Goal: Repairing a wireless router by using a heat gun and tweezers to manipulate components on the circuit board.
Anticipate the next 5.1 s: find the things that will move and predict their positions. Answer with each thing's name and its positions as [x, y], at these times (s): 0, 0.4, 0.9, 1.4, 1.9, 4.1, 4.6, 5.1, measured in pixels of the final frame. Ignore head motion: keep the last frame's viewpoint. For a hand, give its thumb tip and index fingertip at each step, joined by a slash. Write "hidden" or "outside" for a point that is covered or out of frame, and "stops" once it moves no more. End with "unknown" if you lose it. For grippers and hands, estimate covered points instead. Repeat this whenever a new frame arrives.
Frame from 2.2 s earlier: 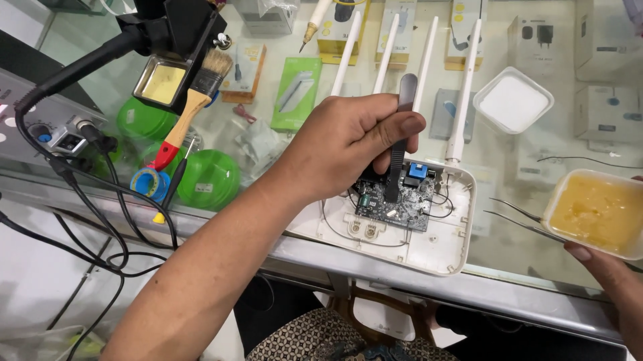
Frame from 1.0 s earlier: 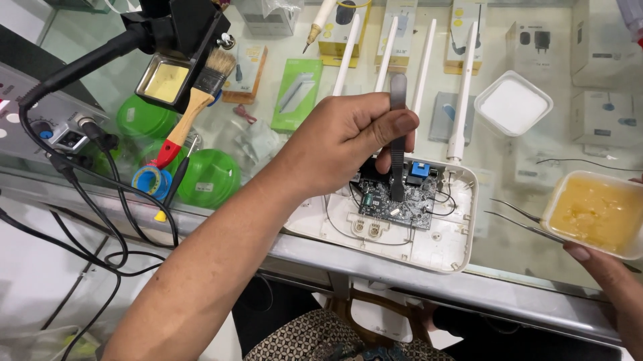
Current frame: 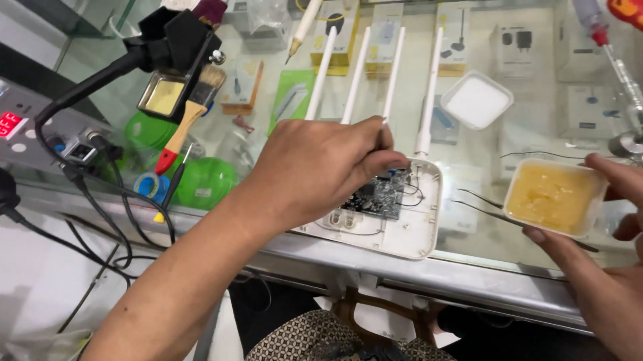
flat metal spatula: [385, 130] [400, 151] [494, 235] [522, 262] [524, 266] [438, 184] [454, 148] [386, 149]
tub of yellow flux paste: [554, 198] [557, 198] [528, 217] [524, 219] [523, 221] hidden hidden hidden
left hand: [403, 162]/[380, 153] [415, 180]/[384, 166] [504, 234]/[522, 232] [562, 275]/[546, 259] [567, 281]/[545, 267] [448, 204]/[407, 181] [470, 180]/[427, 150] [407, 179]/[379, 165]
right hand: [538, 228]/[598, 154] [539, 229]/[602, 157] [522, 254]/[565, 185] [525, 252]/[557, 185] [524, 252]/[554, 191] unknown

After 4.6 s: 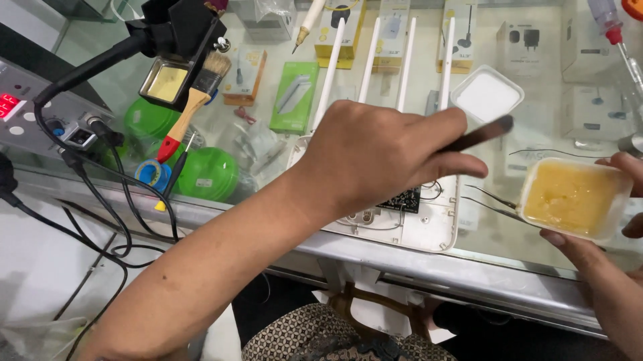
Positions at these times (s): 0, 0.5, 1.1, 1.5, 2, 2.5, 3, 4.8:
flat metal spatula: [462, 142] [394, 141] [549, 262] [459, 210] [460, 217] [498, 311] [364, 230] hidden
tub of yellow flux paste: hidden hidden [578, 204] [584, 208] [584, 213] [587, 210] [565, 116] hidden
left hand: [478, 175]/[435, 144] [415, 171]/[386, 158] [536, 282]/[539, 271] [459, 207]/[471, 203] [467, 224]/[499, 209] [472, 350]/[487, 319] [341, 261]/[367, 226] outside

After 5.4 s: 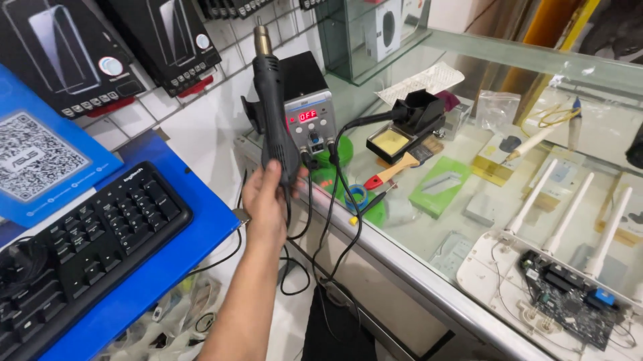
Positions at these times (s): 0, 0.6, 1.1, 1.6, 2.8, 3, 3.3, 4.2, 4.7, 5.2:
black heat gun: [273, 110] [468, 264] [501, 259] [564, 166] [592, 121] [598, 105] [603, 101] [637, 182] [637, 200] outside
left hand: [276, 161]/[288, 160] [392, 328]/[385, 274] outside [573, 245]/[565, 214] [614, 76]/[602, 78] outside/[631, 76] outside/[616, 77] outside outside outside/[622, 208]

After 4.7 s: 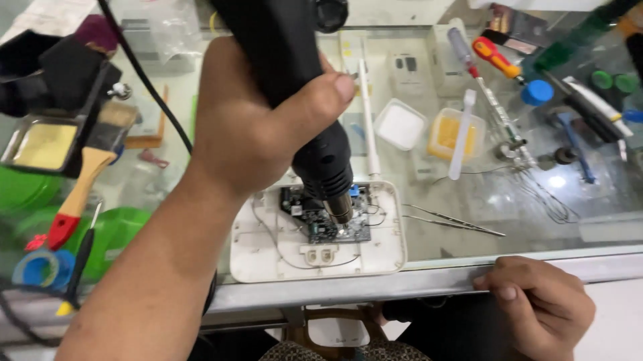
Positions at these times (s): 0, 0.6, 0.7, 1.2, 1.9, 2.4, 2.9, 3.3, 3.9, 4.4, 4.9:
black heat gun: [301, 105] [313, 105] [322, 107] [336, 110] [333, 109] [333, 107] [330, 106] [332, 109] [335, 112] [338, 113] [332, 109]
left hand: [345, 79]/[336, 88] [362, 93]/[293, 126] [371, 99]/[288, 129] [383, 109]/[300, 135] [379, 107]/[297, 133] [375, 107]/[302, 129] [369, 108]/[313, 110] [373, 108]/[309, 123] [376, 113]/[313, 124] [377, 115]/[317, 123] [372, 104]/[322, 111]
right hand: [501, 282]/[484, 283] [488, 229]/[491, 211] [487, 228]/[489, 207] [486, 230]/[487, 208] [475, 233]/[479, 211] [463, 238]/[470, 212] [462, 235]/[466, 212] stops

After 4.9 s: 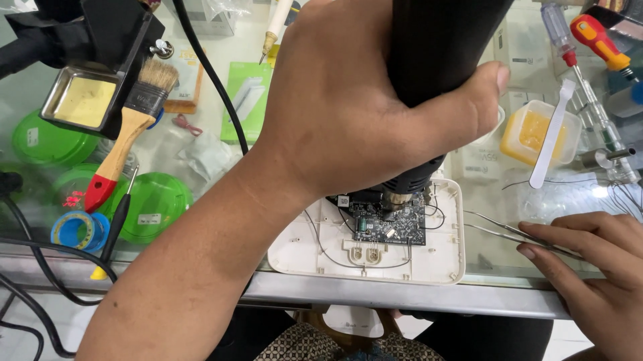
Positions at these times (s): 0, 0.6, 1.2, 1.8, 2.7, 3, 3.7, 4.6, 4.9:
black heat gun: [434, 82] [382, 81] [381, 82] [380, 83] [387, 90] [399, 98] [502, 95] [642, 113] outside
left hand: [495, 80]/[419, 83] [427, 14]/[388, 33] [423, 20]/[371, 34] [420, 22]/[378, 35] [435, 27]/[371, 42] [452, 45]/[389, 53] [524, 163]/[481, 131] outside/[549, 138] outside/[593, 167]
right hand: [527, 245]/[529, 223] [541, 265]/[522, 231] [531, 246]/[528, 224] [530, 244]/[529, 222] [530, 246]/[527, 224] [536, 259]/[524, 230] [532, 264]/[524, 228] outside outside

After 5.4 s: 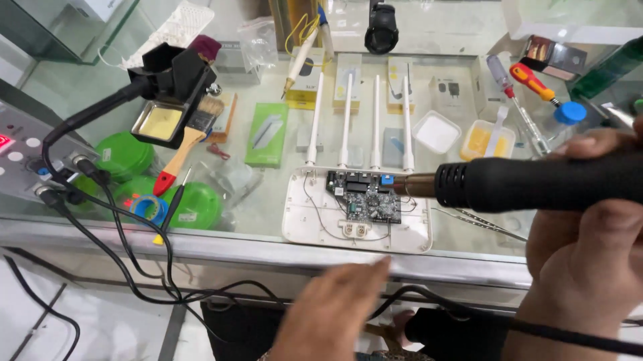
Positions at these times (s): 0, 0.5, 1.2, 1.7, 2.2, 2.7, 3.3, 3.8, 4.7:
black heat gun: [543, 183] [527, 217] [510, 197] [505, 201] stops
left hand: [376, 328]/[385, 255] [459, 347]/[456, 334] [264, 231]/[278, 228] [274, 231]/[282, 225] [275, 230]/[282, 225] stops
right hand: [626, 206]/[639, 127] [606, 240]/[592, 199] [577, 199]/[567, 173] [570, 198]/[532, 187] [566, 200]/[531, 184] stops

